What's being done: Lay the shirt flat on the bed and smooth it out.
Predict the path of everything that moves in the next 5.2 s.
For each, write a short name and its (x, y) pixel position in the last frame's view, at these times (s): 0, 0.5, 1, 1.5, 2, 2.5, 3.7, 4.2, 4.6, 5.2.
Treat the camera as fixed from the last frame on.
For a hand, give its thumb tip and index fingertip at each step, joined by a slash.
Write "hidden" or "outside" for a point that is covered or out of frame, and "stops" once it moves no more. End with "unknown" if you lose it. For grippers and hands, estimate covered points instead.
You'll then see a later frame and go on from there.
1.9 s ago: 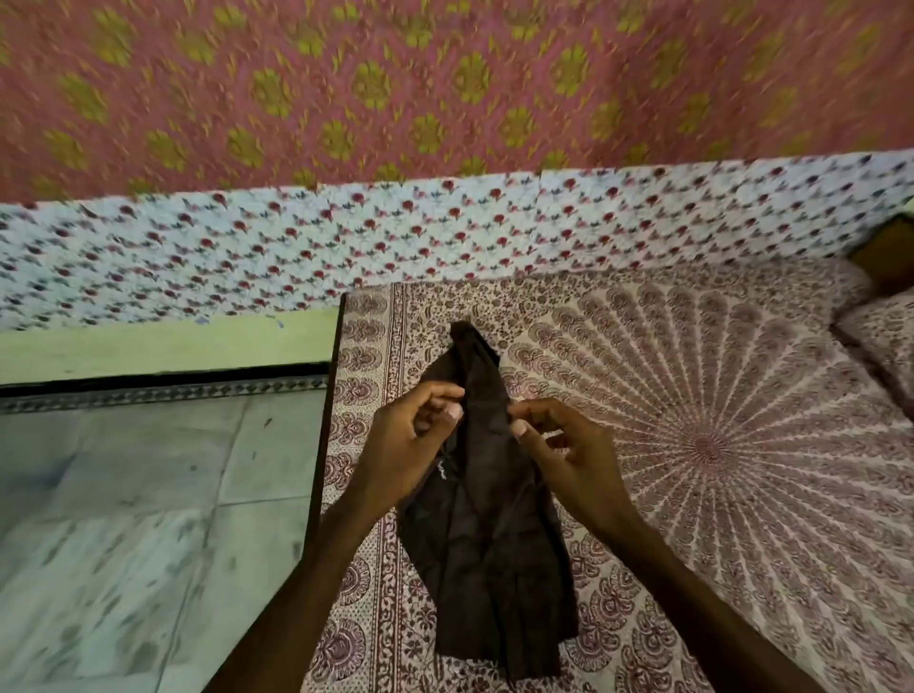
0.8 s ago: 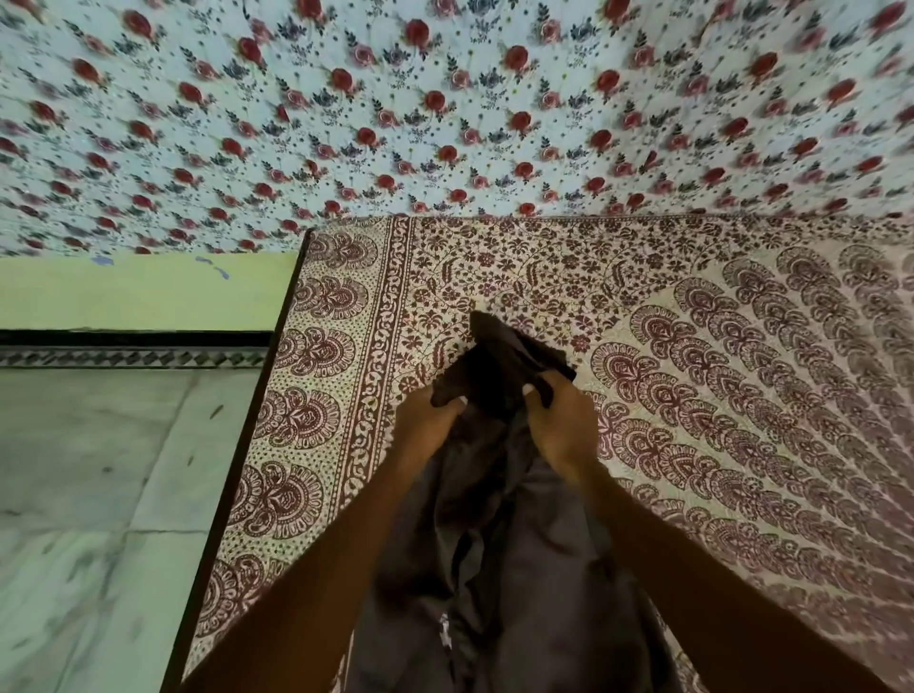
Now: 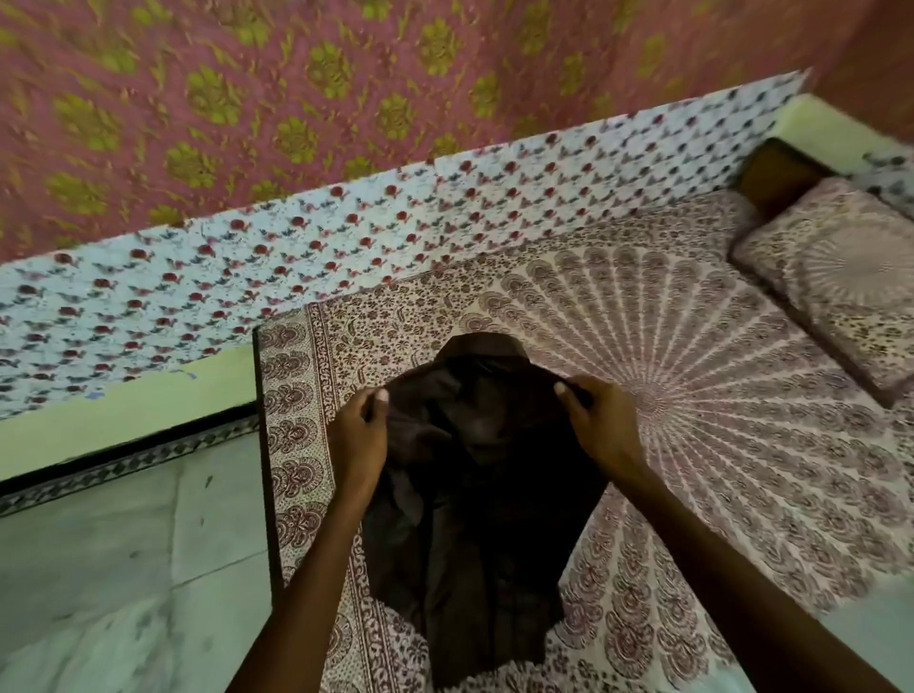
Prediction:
dark brown long-sleeved shirt: (478, 493) (709, 654) outside outside (722, 533) (592, 456) (554, 398) (565, 393) (557, 385) (551, 381)
left hand: (383, 391)/(381, 394) (494, 501)/(471, 471) outside (624, 659)/(661, 606) (564, 487)/(561, 465) (505, 381)/(510, 380) (575, 348)/(556, 329) (577, 352)/(560, 342) (505, 316)/(489, 315) (512, 308)/(493, 316)
right hand: (559, 383)/(557, 395) (831, 471)/(803, 452) outside outside (813, 423)/(814, 399) (640, 368)/(638, 366) (617, 334)/(625, 336) (613, 325)/(612, 311) (549, 307)/(551, 295) (544, 297)/(551, 303)

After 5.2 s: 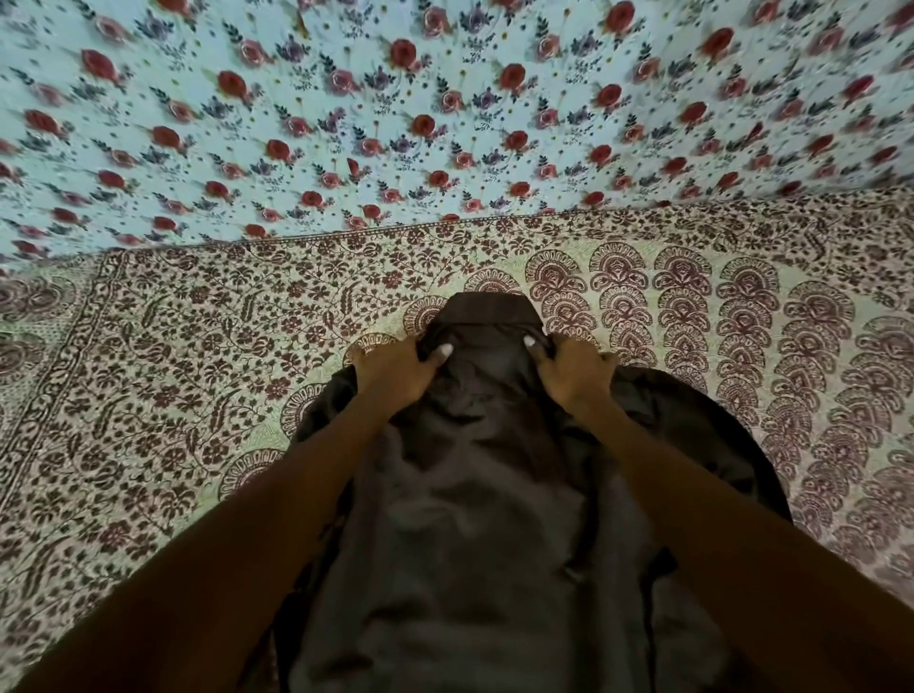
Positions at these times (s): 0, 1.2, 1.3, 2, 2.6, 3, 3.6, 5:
dark brown long-sleeved shirt: (486, 550) (468, 558) (468, 556) (463, 537) (492, 548) (485, 593) (491, 629) (485, 692)
left hand: (450, 349)/(415, 351) (323, 323)/(306, 330) (323, 344)/(306, 347) (499, 397)/(469, 356) (517, 416)/(477, 358) (544, 461)/(533, 414) (623, 572)/(613, 532) outside
right hand: (532, 338)/(549, 353) (415, 375)/(442, 348) (418, 381)/(443, 348) (605, 385)/(623, 347) (650, 364)/(663, 346) (685, 486)/(701, 452) outside outside

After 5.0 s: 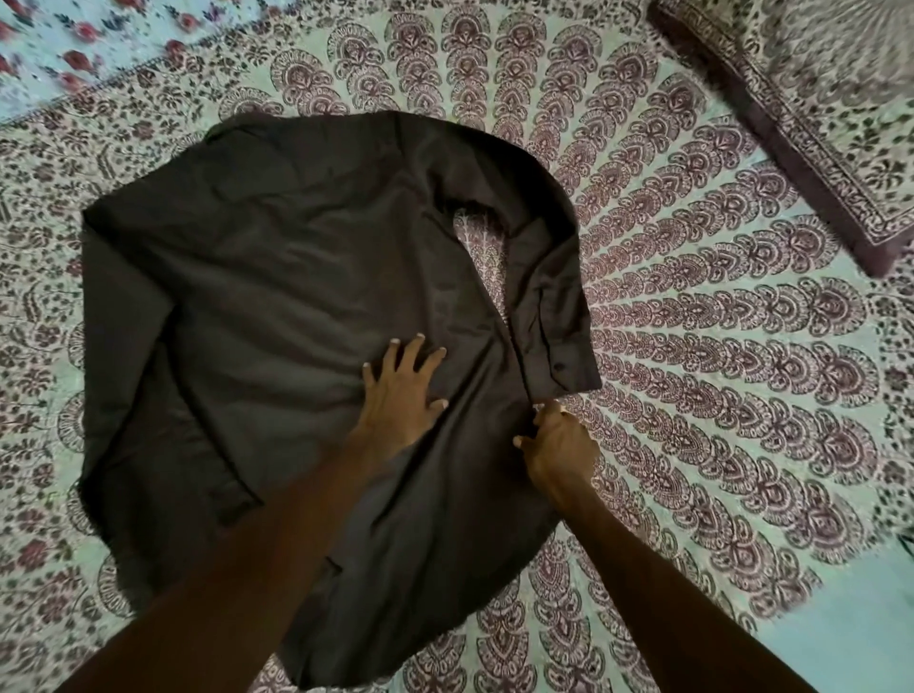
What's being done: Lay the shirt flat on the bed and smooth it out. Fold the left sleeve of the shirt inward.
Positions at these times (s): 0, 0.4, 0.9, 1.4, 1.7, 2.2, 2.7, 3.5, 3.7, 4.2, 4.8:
dark brown long-sleeved shirt: (328, 372) (332, 380) (362, 387) (337, 410) (287, 422) (265, 434) (261, 423) (258, 378) (200, 377) (155, 357) (137, 354)
left hand: (445, 400)/(439, 347) (451, 420)/(448, 372) (372, 549)/(374, 513) (188, 608)/(131, 566) outside (137, 550)/(134, 566) (154, 575)/(150, 584) outside outside outside outside
right hand: (516, 436)/(543, 419) (550, 486)/(575, 467) (475, 539)/(476, 516) (282, 616)/(299, 545) (230, 631)/(231, 618) (180, 690)/(169, 653) (182, 682)/(173, 682) (94, 423)/(66, 382) (41, 389)/outside (25, 396)/outside outside

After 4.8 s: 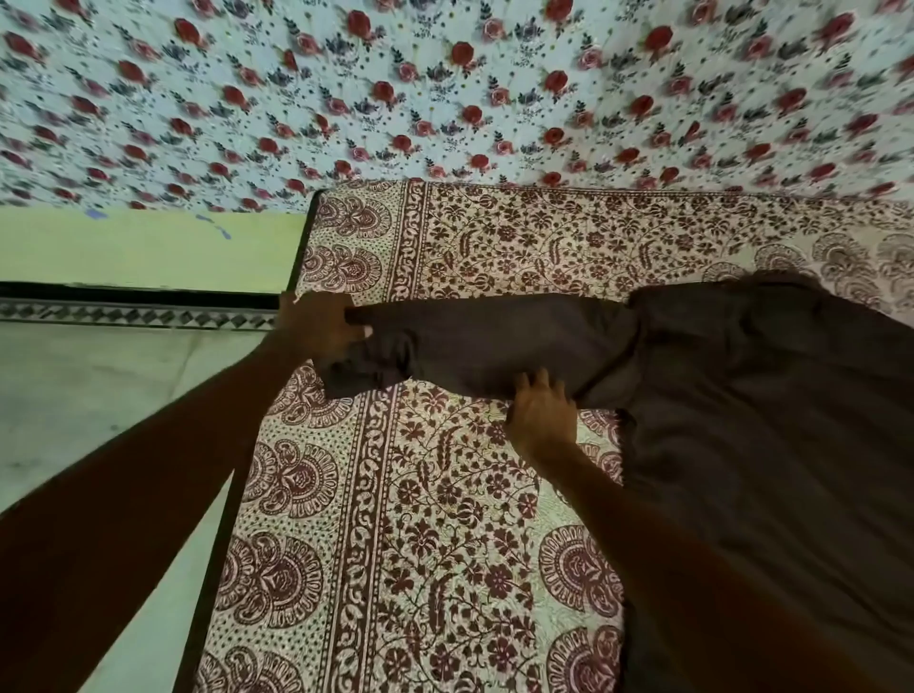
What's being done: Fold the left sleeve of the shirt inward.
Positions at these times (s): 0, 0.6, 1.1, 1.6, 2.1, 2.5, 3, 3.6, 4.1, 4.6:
dark brown long-sleeved shirt: (778, 493) (707, 462) (690, 449) (676, 431) (710, 452) (811, 501) (798, 481) (668, 423) (674, 452) (785, 521)
left hand: (372, 326)/(346, 314) (337, 350)/(350, 342) (380, 321)/(390, 343) (245, 349)/(204, 330) (369, 385)/(341, 346) (474, 372)/(431, 342) (381, 360)/(368, 331) (267, 367)/(260, 378) (231, 426)/(224, 434) (493, 396)/(471, 356)
right hand: (509, 413)/(523, 381) (402, 400)/(393, 331) (423, 337)/(418, 330) (388, 402)/(383, 366) (447, 406)/(444, 371) (599, 390)/(624, 365) (534, 395)/(533, 376) (416, 416)/(399, 401) (412, 453)/(393, 437) (590, 387)/(592, 361)

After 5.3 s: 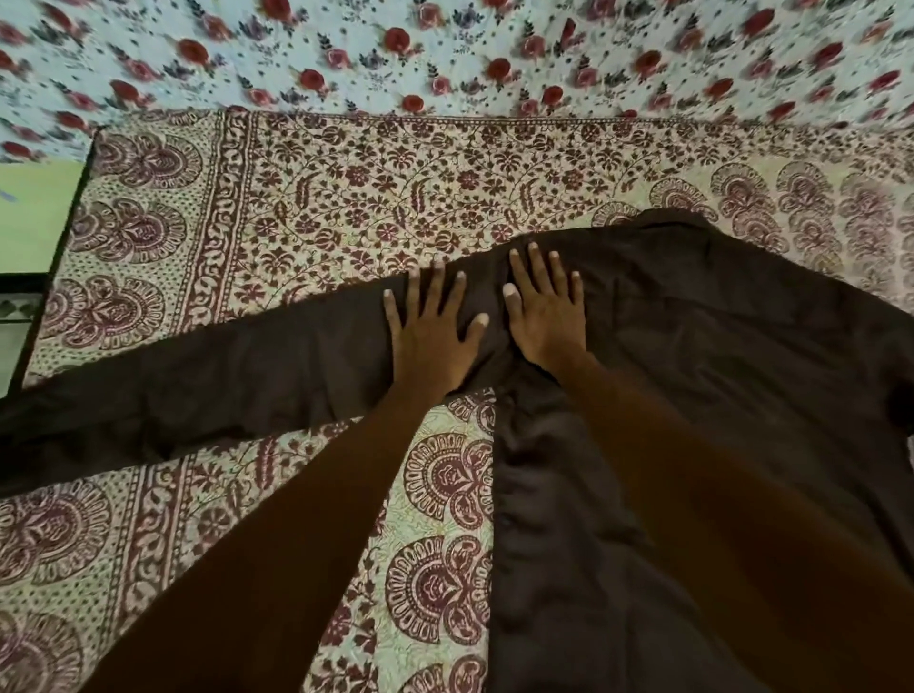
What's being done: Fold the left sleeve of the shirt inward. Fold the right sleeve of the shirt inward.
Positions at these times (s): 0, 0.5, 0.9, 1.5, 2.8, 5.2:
dark brown long-sleeved shirt: (700, 464) (671, 452) (579, 414) (516, 412) (739, 584) (782, 601)
left hand: (483, 319)/(460, 277) (401, 333)/(379, 291) (257, 358)/(229, 323) (117, 413)/(79, 370) (517, 605)/(495, 541) outside
right hand: (510, 289)/(520, 253) (410, 306)/(430, 267) (322, 338)/(336, 286) (233, 367)/(258, 316) (592, 546)/(607, 501) outside

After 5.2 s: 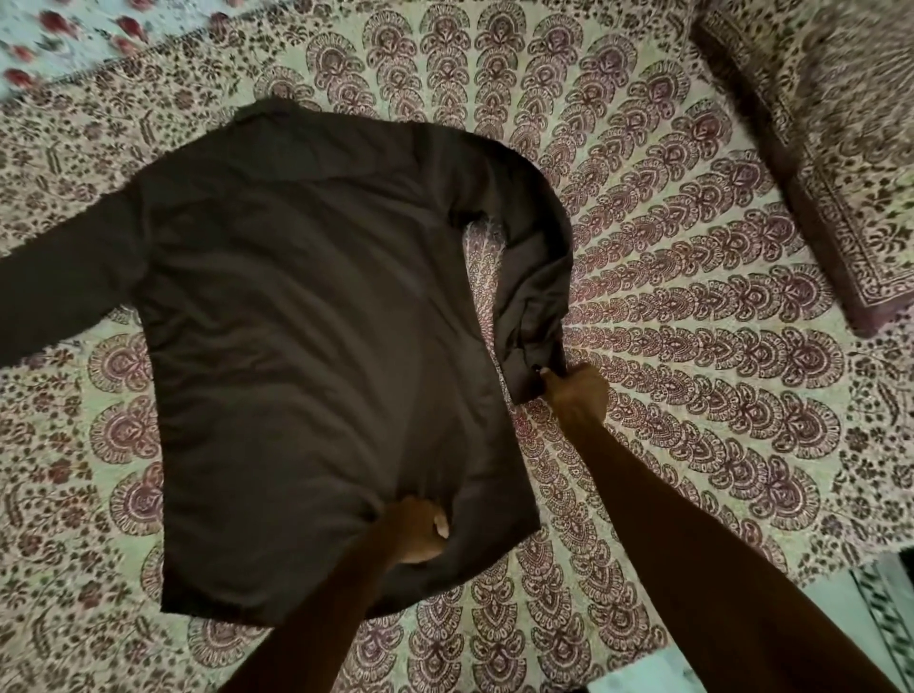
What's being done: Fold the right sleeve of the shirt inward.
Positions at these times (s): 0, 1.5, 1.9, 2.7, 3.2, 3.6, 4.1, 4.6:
dark brown long-sleeved shirt: (314, 364) (315, 362) (314, 358) (313, 314) (328, 277) (355, 278) (383, 226) (404, 210)
left hand: (440, 539)/(446, 530) (380, 559)/(370, 575) (416, 402)/(406, 410) (418, 242)/(415, 208) (482, 190)/(485, 172) (532, 191)/(525, 180) (568, 194)/(559, 153) (572, 166)/(546, 135)
right hand: (546, 373)/(558, 384) (498, 479)/(530, 457) (479, 308)/(488, 313) (492, 197)/(510, 222) (569, 250)/(620, 241) (588, 296)/(607, 306) (727, 184)/(732, 171) (749, 142)/(753, 115)

